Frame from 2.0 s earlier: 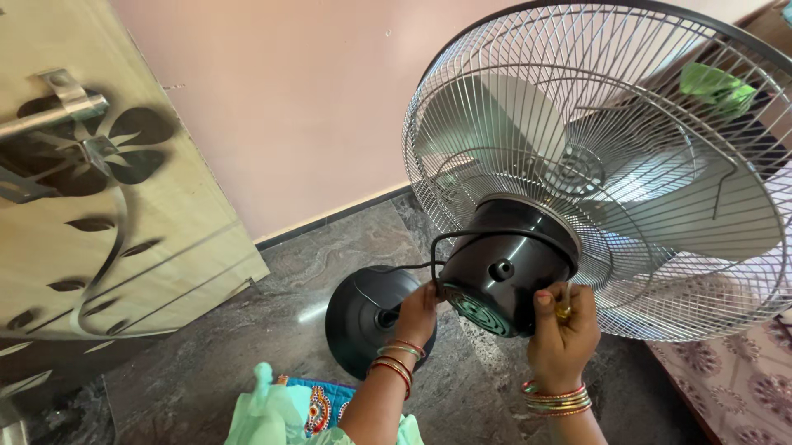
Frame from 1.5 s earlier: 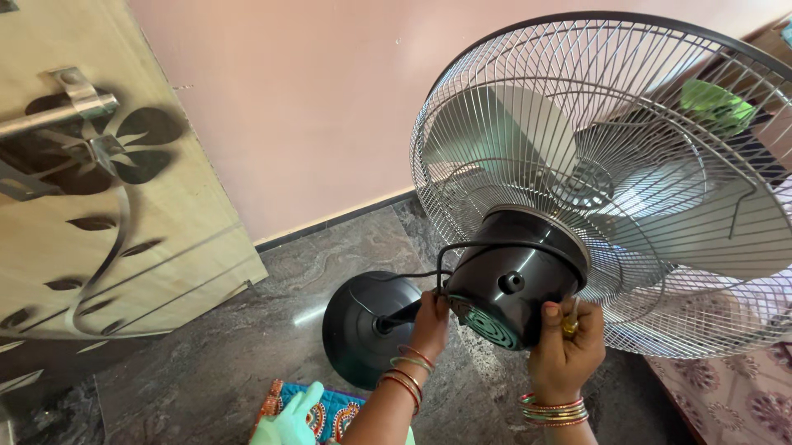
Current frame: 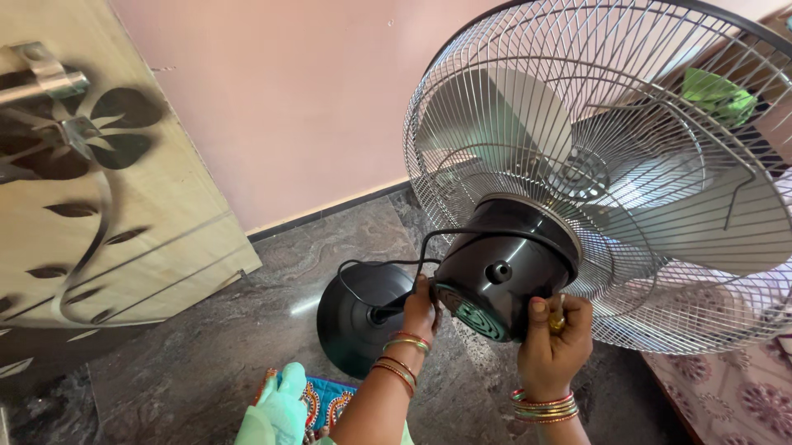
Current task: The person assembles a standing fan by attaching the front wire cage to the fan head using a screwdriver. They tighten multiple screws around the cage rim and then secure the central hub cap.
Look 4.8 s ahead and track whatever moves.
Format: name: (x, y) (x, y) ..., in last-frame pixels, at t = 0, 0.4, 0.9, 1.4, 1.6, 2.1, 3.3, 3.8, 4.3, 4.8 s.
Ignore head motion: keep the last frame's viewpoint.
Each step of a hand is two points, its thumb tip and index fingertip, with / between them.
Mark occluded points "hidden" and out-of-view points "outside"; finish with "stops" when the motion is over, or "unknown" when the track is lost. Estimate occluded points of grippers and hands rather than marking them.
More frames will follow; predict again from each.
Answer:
black standing fan with wire cage: (557, 206) (559, 204) (556, 203) (546, 201) (549, 197) (549, 202) (545, 200) (551, 192) (533, 197) (536, 202)
yellow-handled screwdriver: (557, 318) (558, 313) (562, 322) (512, 312) (510, 310) (511, 317) (532, 336) (501, 356) (432, 307) (435, 315)
left hand: (420, 276)/(435, 303) (424, 277)/(437, 303) (422, 275)/(433, 297) (431, 286)/(426, 280) (421, 277)/(428, 289) (426, 282)/(428, 294) (428, 273)/(438, 286) (429, 270)/(426, 277) (418, 286)/(417, 285) (416, 301)/(421, 287)
right hand: (537, 298)/(548, 308) (540, 297)/(550, 304) (519, 302)/(564, 268) (474, 320)/(532, 245) (479, 318)/(533, 248) (481, 319)/(535, 252) (495, 321)/(539, 280) (494, 337)/(489, 339) (424, 294)/(411, 288) (426, 294)/(416, 285)

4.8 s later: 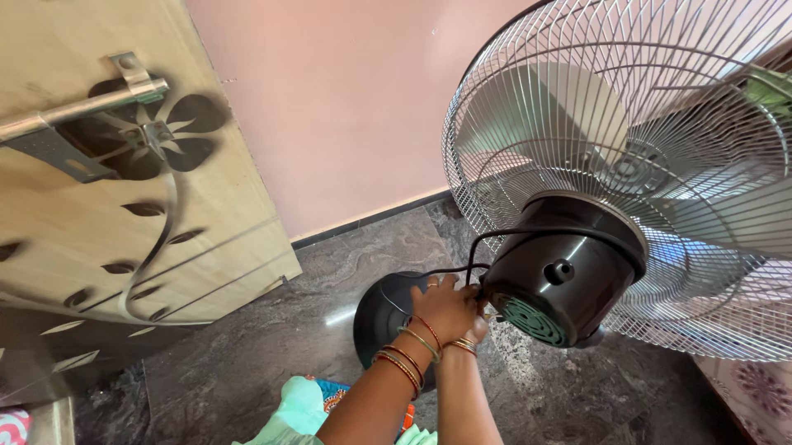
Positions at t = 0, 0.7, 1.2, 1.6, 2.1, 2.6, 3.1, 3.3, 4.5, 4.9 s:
black standing fan with wire cage: (609, 206) (627, 200) (635, 219) (651, 227) (572, 222) (609, 178) (772, 102) (757, 115) (614, 241) (614, 246)
yellow-handled screwdriver: (488, 319) (512, 317) (634, 367) (659, 349) outside outside (781, 94) (704, 69) (611, 66) (591, 73)
left hand: (473, 304)/(477, 290) (519, 270)/(509, 239) (574, 284)/(566, 274) (569, 278)/(568, 262) (490, 233)/(482, 220) (470, 180)/(432, 169) outside (761, 79)/(715, 25) outside (618, 229)/(601, 198)
right hand: (479, 297)/(469, 287) (505, 296)/(486, 287) (624, 361)/(598, 356) (650, 353)/(618, 341) outside outside (779, 110)/(741, 97) (703, 87)/(669, 87) (621, 88)/(584, 81) (604, 98)/(580, 101)

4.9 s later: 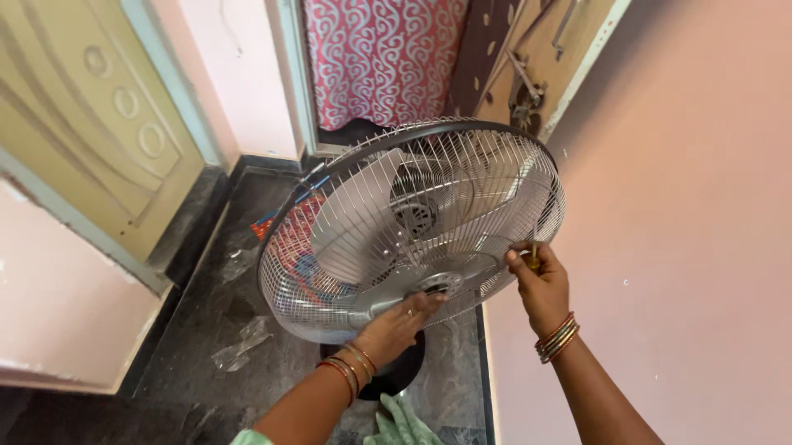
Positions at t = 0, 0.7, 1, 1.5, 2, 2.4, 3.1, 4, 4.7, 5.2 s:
black standing fan with wire cage: (406, 241) (418, 245) (424, 258) (421, 262) (431, 264) (439, 259) (425, 244) (434, 250) (430, 249) (433, 255)
yellow-handled screwdriver: (533, 253) (565, 251) (556, 241) (492, 249) (544, 193) (529, 238) (587, 224) (556, 240) (503, 292) (469, 286)
left hand: (415, 339)/(443, 301) (435, 292)/(456, 253) (416, 258)/(368, 160) (412, 238)/(381, 181) (398, 213)/(378, 187) (417, 236)/(383, 189) (404, 301)/(382, 269) (409, 285)/(332, 257) (436, 321)/(393, 288) (417, 284)/(415, 266)
right hand: (510, 254)/(512, 248) (533, 256)/(546, 231) (511, 253)/(546, 208) (473, 260)/(488, 242) (515, 198)/(535, 168) (511, 230)/(524, 199) (571, 232)/(581, 202) (542, 253)/(580, 194) (501, 300)/(525, 249) (474, 271)/(464, 252)

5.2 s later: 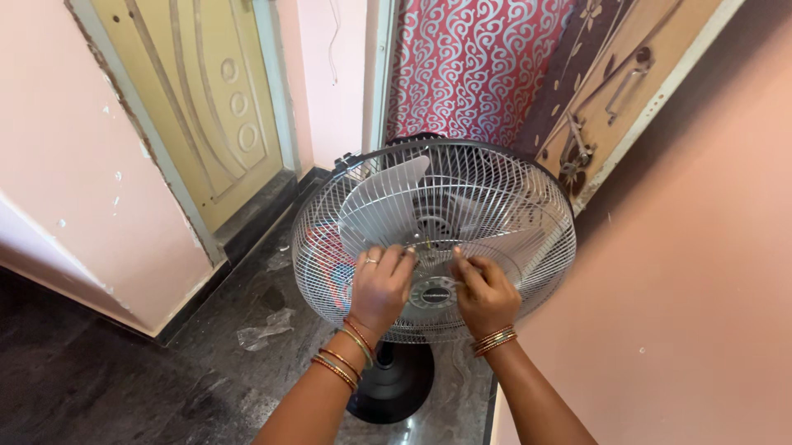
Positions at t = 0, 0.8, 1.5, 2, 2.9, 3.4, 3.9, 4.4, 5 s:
black standing fan with wire cage: (429, 247) (429, 247) (428, 248) (425, 245) (411, 240) (377, 232) stops
yellow-handled screwdriver: (455, 283) (454, 284) (446, 297) (466, 290) (386, 168) (311, 178) (325, 188) stops
left hand: (409, 267)/(411, 251) (410, 270)/(415, 255) (406, 296)/(410, 289) (386, 213)/(335, 150) (340, 174)/(340, 169) (303, 189)/(304, 180) (319, 195)/(321, 185) (317, 191)/(320, 183) (318, 191)/(326, 186)
right hand: (464, 272)/(457, 252) (451, 262)/(455, 258) (450, 282)/(452, 275) (458, 302)/(473, 303) (396, 187)/(399, 173) (356, 171)/(353, 147) (360, 179)/(361, 171) stops

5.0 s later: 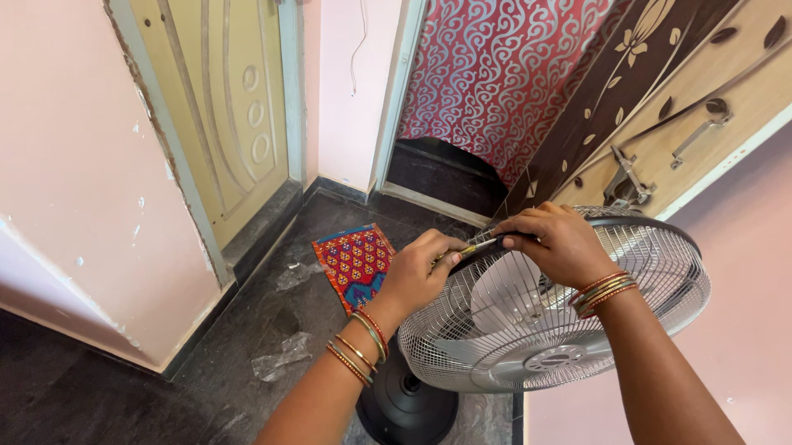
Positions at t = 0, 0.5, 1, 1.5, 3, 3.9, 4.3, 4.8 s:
left hand: (459, 254)/(464, 248) (459, 254)/(463, 246) (461, 261)/(463, 246) (462, 258)/(457, 248) (460, 252)/(463, 247) (472, 268)/(456, 242) (469, 250)/(465, 243) (468, 253)/(457, 249)

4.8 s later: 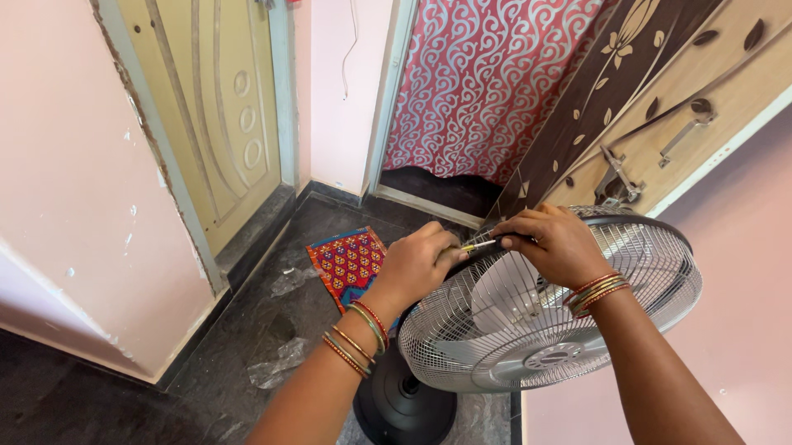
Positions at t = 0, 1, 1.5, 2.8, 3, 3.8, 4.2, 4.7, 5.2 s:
left hand: (464, 254)/(453, 250) (470, 266)/(455, 247) (466, 252)/(463, 243) (467, 248)/(461, 249) (474, 260)/(462, 247) (484, 263)/(466, 245) (472, 247)/(465, 249) stops

